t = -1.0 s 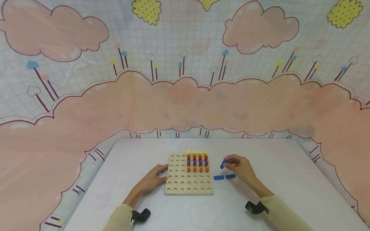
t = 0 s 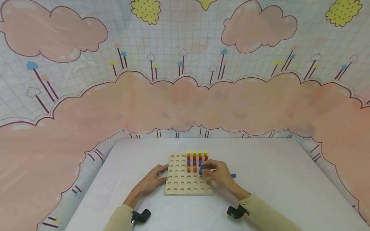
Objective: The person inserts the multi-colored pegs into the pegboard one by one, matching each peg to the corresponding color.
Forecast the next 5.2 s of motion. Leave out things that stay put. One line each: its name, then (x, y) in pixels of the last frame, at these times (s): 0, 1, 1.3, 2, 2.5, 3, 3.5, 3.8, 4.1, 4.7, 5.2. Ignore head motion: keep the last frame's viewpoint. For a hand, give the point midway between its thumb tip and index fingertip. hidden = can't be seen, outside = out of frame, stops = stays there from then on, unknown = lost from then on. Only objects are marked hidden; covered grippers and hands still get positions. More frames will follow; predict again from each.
blue cylindrical peg: (201, 170) (190, 172) stops
right hand: (198, 168) (186, 171) (185, 172) (192, 170) (205, 166) (217, 167) (226, 169) (228, 171) (230, 172) stops

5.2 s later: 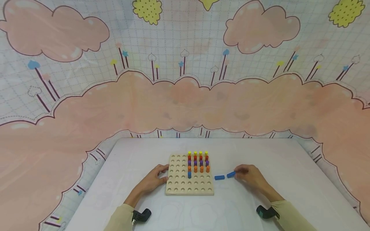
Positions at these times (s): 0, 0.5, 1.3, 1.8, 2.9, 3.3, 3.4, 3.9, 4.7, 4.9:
blue cylindrical peg: (231, 175) (232, 170) (224, 167) (215, 167) (199, 170) (196, 172) stops
right hand: (231, 174) (230, 168) (222, 164) (211, 165) (195, 168) (193, 171) (192, 171) (192, 172) (193, 173) (195, 171)

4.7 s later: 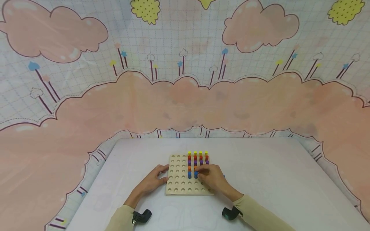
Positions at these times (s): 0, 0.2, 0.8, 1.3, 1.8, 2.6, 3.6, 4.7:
blue cylindrical peg: (220, 178) (220, 178) (220, 178) (220, 178) (220, 178) (220, 177) (220, 169) hidden
right hand: (193, 173) (195, 171) (208, 169) (218, 171) (220, 175) (221, 177) (216, 167) unknown

